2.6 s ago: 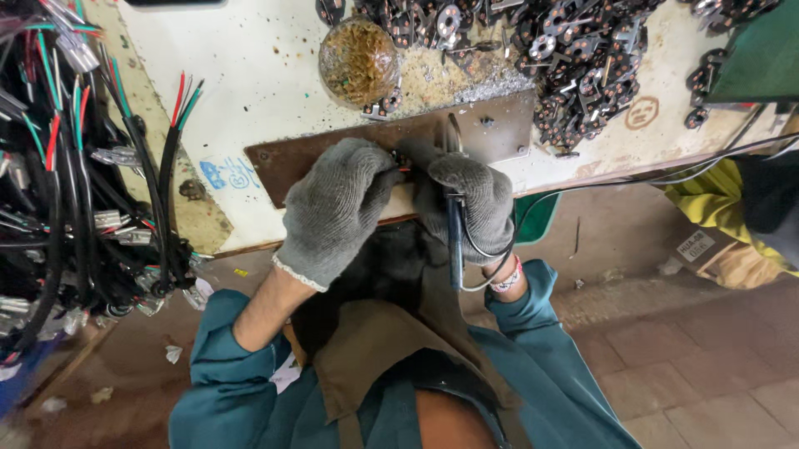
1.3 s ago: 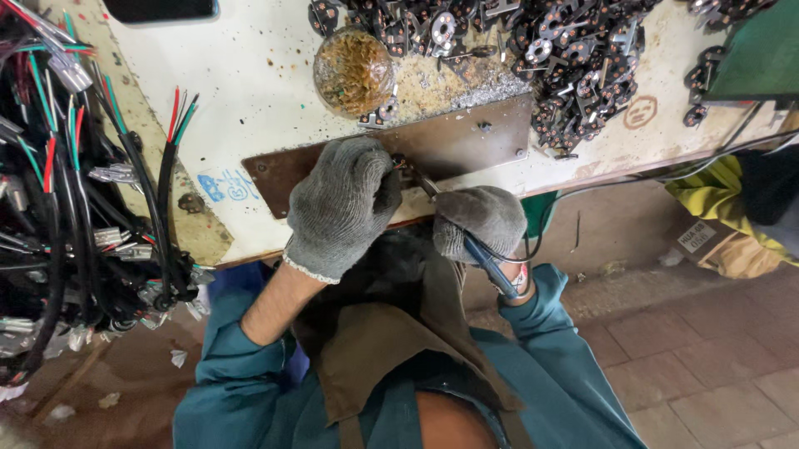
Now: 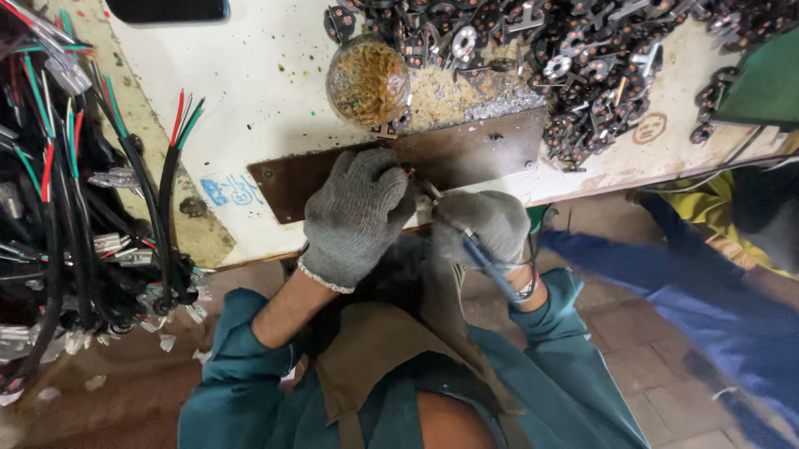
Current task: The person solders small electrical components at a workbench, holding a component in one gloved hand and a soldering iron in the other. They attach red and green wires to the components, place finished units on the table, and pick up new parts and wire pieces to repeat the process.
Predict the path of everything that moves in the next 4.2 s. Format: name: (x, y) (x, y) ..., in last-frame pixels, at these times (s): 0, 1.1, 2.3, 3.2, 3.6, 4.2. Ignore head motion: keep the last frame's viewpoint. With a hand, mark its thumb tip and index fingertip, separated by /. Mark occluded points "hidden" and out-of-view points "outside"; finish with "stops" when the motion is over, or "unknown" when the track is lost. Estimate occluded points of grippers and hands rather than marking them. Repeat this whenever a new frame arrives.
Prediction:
blue-handled soldering iron: (472, 242) (526, 226) (431, 223) (457, 206) (507, 204) (488, 214)
black cable with red and green wires: (402, 173) (398, 170) (378, 181) (345, 205) hidden hidden
black cable with red and green wires: (166, 187) (166, 187) (166, 187) (166, 187) (166, 187) (322, 204)
small round black switch component: (409, 172) (407, 170) (387, 179) (395, 178) (317, 36) hidden
left hand: (407, 199)/(399, 182) (405, 186)/(401, 176) (378, 194)/(373, 186) (340, 216)/(330, 187) (389, 234)/(449, 207) (325, 244)/(306, 215)
right hand: (447, 223)/(440, 212) (461, 176)/(480, 160) (420, 213)/(413, 190) (410, 175)/(442, 166) (468, 149)/(519, 149) (445, 177)/(486, 161)

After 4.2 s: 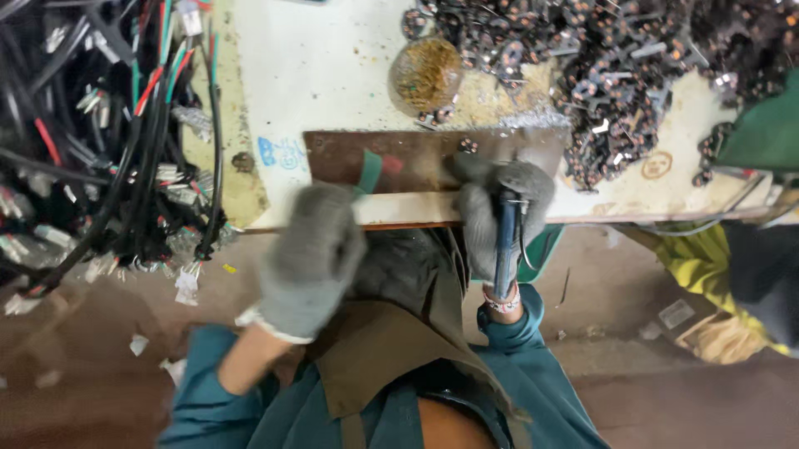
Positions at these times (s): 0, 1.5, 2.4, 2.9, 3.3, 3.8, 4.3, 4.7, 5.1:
blue-handled soldering iron: (509, 222) (500, 262) (495, 254) (502, 247) (503, 259) (513, 246) (498, 257) (509, 246) (520, 238)
black cable with red and green wires: (356, 193) (403, 235) (419, 224) (422, 227) (416, 220) (422, 230) (427, 222) (427, 225) (433, 222)
left hand: (355, 224)/(348, 190) (427, 242)/(426, 229) (416, 228)/(420, 216) (421, 234)/(421, 223) (414, 221)/(412, 213) (422, 233)/(424, 223) (422, 234)/(425, 213) (425, 236)/(423, 221) (430, 229)/(427, 221)
right hand: (473, 185)/(515, 171) (445, 233)/(451, 224) (439, 220)/(452, 215) (438, 239)/(471, 209) (435, 233)/(484, 224) (444, 231)/(489, 198) (435, 233)/(463, 217) (436, 234)/(459, 216) (457, 227)/(512, 194)

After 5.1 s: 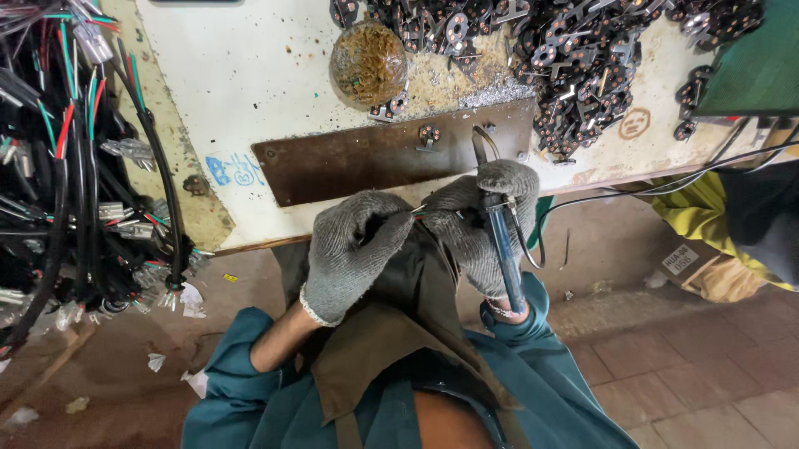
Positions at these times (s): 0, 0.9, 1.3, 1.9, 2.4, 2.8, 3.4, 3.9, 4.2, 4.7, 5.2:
blue-handled soldering iron: (497, 220) (469, 193) (466, 236) (453, 241) (460, 235) (456, 235) (456, 238) (534, 201) (457, 237) (445, 233) (461, 221)
black cable with red and green wires: (411, 212) (364, 171) (388, 164) (392, 161) (393, 156) (392, 158) (393, 161) (390, 158) (389, 159) (387, 160) (388, 178)
small round black switch component: (427, 135) (421, 148) (398, 157) (398, 157) (400, 156) (400, 161) (400, 164) (398, 158) stops
left hand: (403, 223)/(400, 215) (368, 173)/(358, 165) (385, 178)/(379, 166) (392, 174)/(382, 172) (397, 173)/(388, 167) (397, 180)/(388, 163) (394, 179)/(388, 166) (393, 177)/(389, 163) (390, 171)/(380, 171) (389, 164)/(380, 163) (383, 202)/(386, 186)
right hand: (431, 217)/(483, 174) (420, 163)/(452, 156) (435, 204)/(452, 192) (424, 220)/(427, 204) (434, 212)/(437, 204) (428, 223)/(432, 207) (422, 218)/(432, 208) (481, 197)/(489, 180) (418, 205)/(422, 193) (402, 208)/(406, 199) (403, 200)/(408, 191)

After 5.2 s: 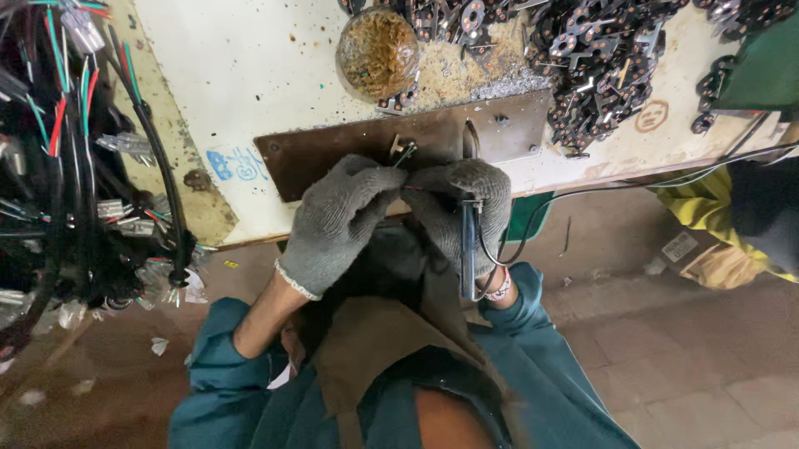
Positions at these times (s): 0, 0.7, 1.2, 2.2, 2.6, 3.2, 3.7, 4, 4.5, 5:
blue-handled soldering iron: (469, 215) (504, 214) (481, 211) (459, 208) (481, 213) (453, 239) (463, 232) (454, 238) (454, 238) (543, 240)
black cable with red and green wires: (395, 170) (343, 127) (373, 173) (405, 166) (401, 159) (406, 165) (406, 158) (408, 164) (407, 167) (403, 161)
small round black switch component: (407, 148) (324, 95) (363, 138) (399, 152) (409, 156) (412, 160) (412, 156) (416, 163) (413, 166) (410, 158)
left hand: (390, 195)/(394, 179) (346, 137)/(328, 129) (371, 167)/(364, 159) (400, 169)/(395, 158) (399, 173)/(396, 158) (406, 180)/(401, 166) (403, 169)/(397, 161) (403, 175)/(397, 166) (405, 184)/(401, 168) (399, 174)/(392, 164)
right hand: (409, 193)/(415, 183) (442, 178)/(465, 166) (434, 172)/(436, 155) (415, 184)/(424, 155) (453, 195)/(465, 165) (438, 225)/(432, 209) (434, 212)/(437, 200) (440, 220)/(428, 206) (435, 227)/(432, 216) (529, 219)/(520, 220)

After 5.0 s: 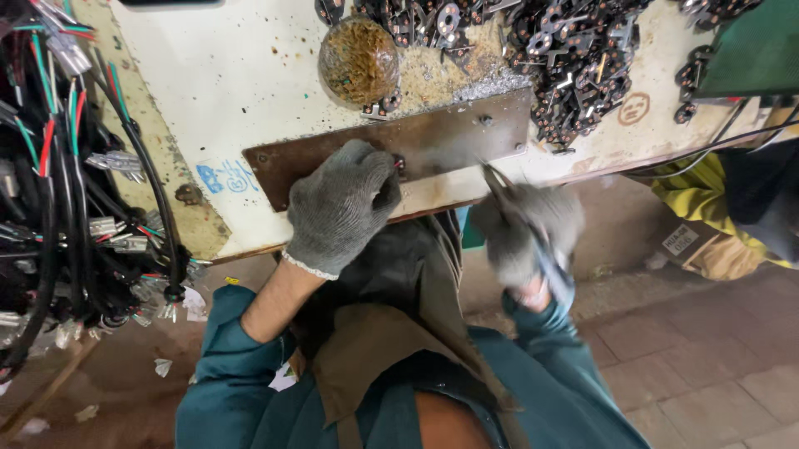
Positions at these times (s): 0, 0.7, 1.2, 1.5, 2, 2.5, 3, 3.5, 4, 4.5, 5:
blue-handled soldering iron: (534, 237) (489, 205) (446, 198) (470, 209) (446, 199) (487, 187) (477, 188) (467, 217) (470, 240) (474, 220) (467, 224)
black cable with red and green wires: (392, 167) (362, 168) (366, 166) (383, 171) (337, 197) hidden hidden hidden hidden hidden hidden
black cable with red and green wires: (155, 182) (155, 182) (155, 182) (155, 182) (155, 182) (155, 182) (144, 151) (372, 209) (388, 219) (389, 214) (385, 212)
small round black switch component: (398, 163) (371, 164) (372, 162) (390, 165) (390, 166) hidden hidden hidden hidden hidden hidden
small round black switch component: hidden (425, 144) (424, 123) (418, 144) stops
left hand: (388, 180)/(381, 170) (365, 176)/(357, 175) (365, 179)/(359, 172) (385, 180)/(377, 170) (334, 203)/(319, 185) (209, 175)/(163, 143) (173, 190)/(127, 145) (374, 226)/(372, 209) (379, 230)/(377, 212) (385, 224)/(379, 211) (382, 221)/(379, 209)
right hand: (520, 217)/(511, 219) (452, 147)/(479, 159) (428, 170)/(416, 146) (426, 176)/(449, 162) (408, 171)/(439, 161) (448, 154)/(482, 150) (445, 158)/(472, 152) (395, 214)/(409, 200) (399, 220)/(404, 207) (397, 220)/(409, 205) (400, 234)/(403, 210)

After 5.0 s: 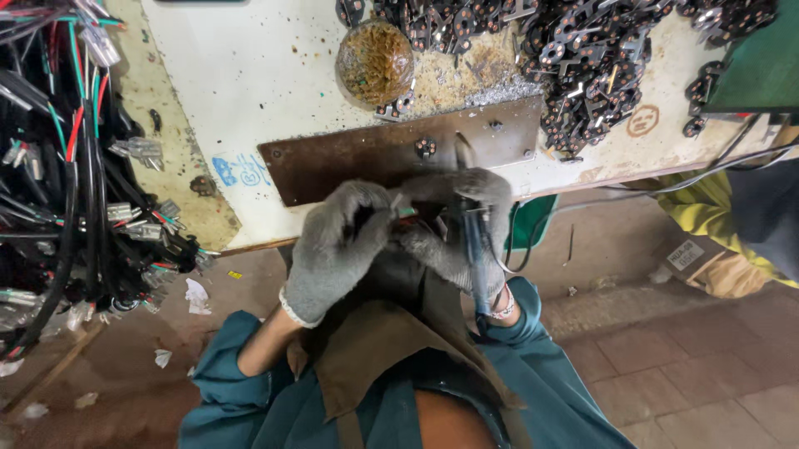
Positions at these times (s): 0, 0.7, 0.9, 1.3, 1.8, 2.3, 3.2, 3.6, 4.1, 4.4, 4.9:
blue-handled soldering iron: (473, 227) (459, 240) (492, 220) (499, 206) (487, 196) (482, 237) (477, 236) (475, 232) (469, 234) (461, 233) (564, 241)
black cable with red and green wires: (393, 212) (407, 207) (411, 206) (365, 153) (368, 176) (397, 157) (400, 150) (401, 150) (399, 152) (399, 148) (400, 155)
small round black switch component: (426, 148) (426, 148) (426, 148) (426, 148) (433, 149) (408, 151) stops
left hand: (390, 220)/(387, 208) (402, 209)/(404, 198) (399, 216)/(398, 205) (374, 168)/(361, 162) (371, 173)/(362, 170) (398, 171)/(394, 160) (405, 165)/(394, 172) (406, 171)/(398, 159) (407, 180)/(396, 166) (405, 175)/(399, 162) (402, 169)/(393, 163)
right hand: (407, 234)/(411, 210) (409, 216)/(441, 195) (422, 222)/(433, 192) (452, 164)/(458, 161) (451, 171)/(477, 156) (447, 205)/(466, 191) (442, 216)/(444, 203) (444, 211)/(448, 197) (435, 219)/(436, 205) (429, 222)/(434, 204) (497, 197)/(525, 189)

